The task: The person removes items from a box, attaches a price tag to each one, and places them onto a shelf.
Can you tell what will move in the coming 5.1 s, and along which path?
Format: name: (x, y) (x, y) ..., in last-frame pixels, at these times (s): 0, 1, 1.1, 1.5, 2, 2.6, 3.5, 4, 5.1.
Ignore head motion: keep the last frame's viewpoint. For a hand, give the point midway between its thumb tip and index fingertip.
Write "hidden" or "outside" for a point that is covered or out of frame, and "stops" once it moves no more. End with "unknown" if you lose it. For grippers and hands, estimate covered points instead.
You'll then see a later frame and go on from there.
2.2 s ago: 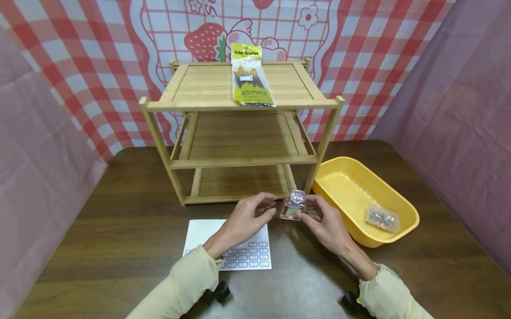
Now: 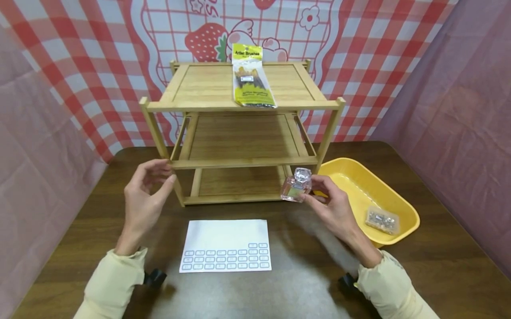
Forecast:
glass perfume bottle: (296, 187) (292, 181) (291, 180) (288, 177) (283, 168) (276, 156) (262, 146) (256, 143) (247, 140)
left hand: (177, 168) (169, 157) (170, 157) stops
right hand: (309, 189) (305, 183) (304, 182) (302, 179) (296, 169) (288, 157) (274, 145) (267, 142) (259, 139)

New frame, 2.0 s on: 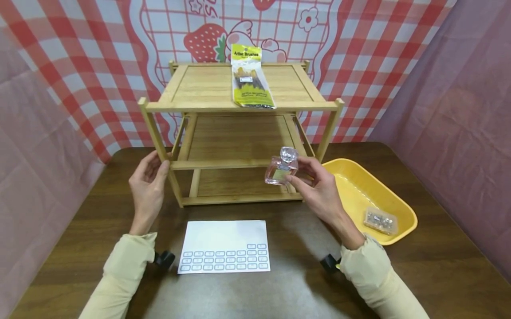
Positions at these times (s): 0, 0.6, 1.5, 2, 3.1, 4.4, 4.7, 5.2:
glass perfume bottle: (282, 168) (275, 156) (261, 147) (255, 144) (246, 141) stops
right hand: (295, 170) (287, 157) (273, 146) (266, 143) (258, 139) stops

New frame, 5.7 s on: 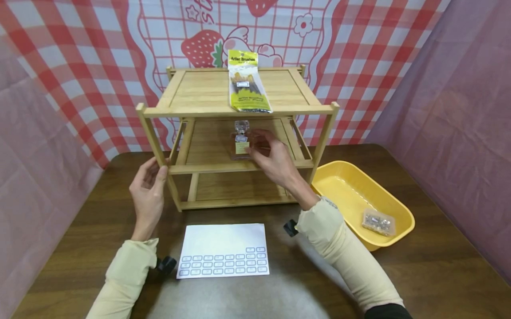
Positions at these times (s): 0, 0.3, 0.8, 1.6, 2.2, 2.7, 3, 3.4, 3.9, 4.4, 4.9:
right hand: (254, 141) (254, 141) (260, 142) (280, 156) (299, 167) (308, 172) (314, 174) (324, 177) (334, 183) (345, 188) (354, 194)

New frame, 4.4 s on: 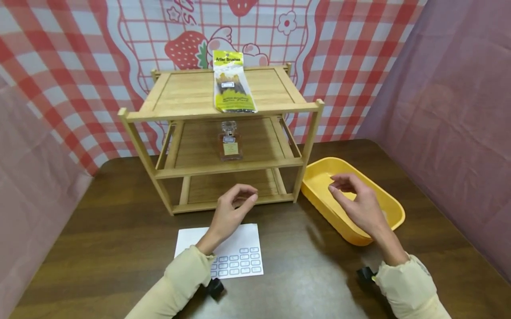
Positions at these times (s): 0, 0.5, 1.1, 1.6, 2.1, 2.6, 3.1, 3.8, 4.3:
left hand: (262, 194) (277, 195) (290, 197) (299, 200) (309, 204) (316, 201) (321, 201) stops
right hand: (336, 184) (344, 189) (359, 194) (363, 196) (366, 201) (366, 204) (368, 206) (368, 212) (367, 210)

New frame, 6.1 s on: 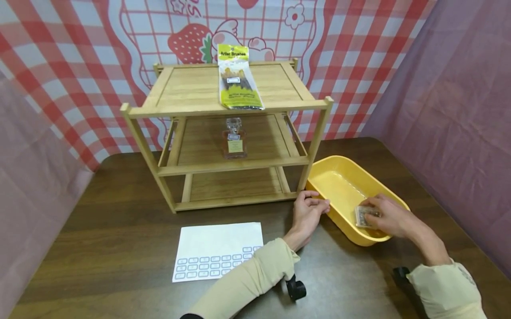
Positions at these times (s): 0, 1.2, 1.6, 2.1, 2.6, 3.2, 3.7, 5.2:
small clear plastic box of metal pins: (369, 217) (369, 221) (367, 216) (363, 206) (356, 201) (333, 211) (317, 219) (297, 226)
left hand: (329, 197) (329, 196) (329, 196) (326, 197) (311, 195) (286, 198) (264, 202) (217, 209)
right hand: (365, 213) (366, 211) (367, 204) (366, 196) (360, 193) (336, 201) (317, 210) (292, 217)

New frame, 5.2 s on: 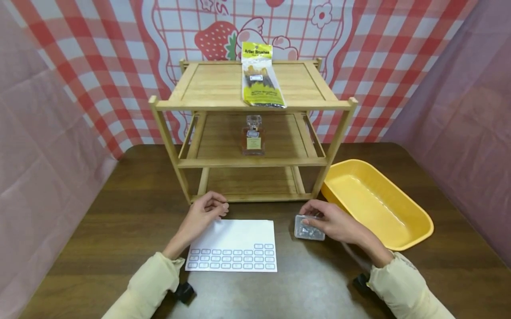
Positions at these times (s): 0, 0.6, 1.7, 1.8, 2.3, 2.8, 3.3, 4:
left hand: (231, 204) (229, 207) (225, 206) (224, 207) (214, 209) (211, 214) (209, 220) (206, 225)
right hand: (306, 218) (304, 217) (301, 216) (300, 215) (296, 213) (284, 219) (275, 224) (271, 227)

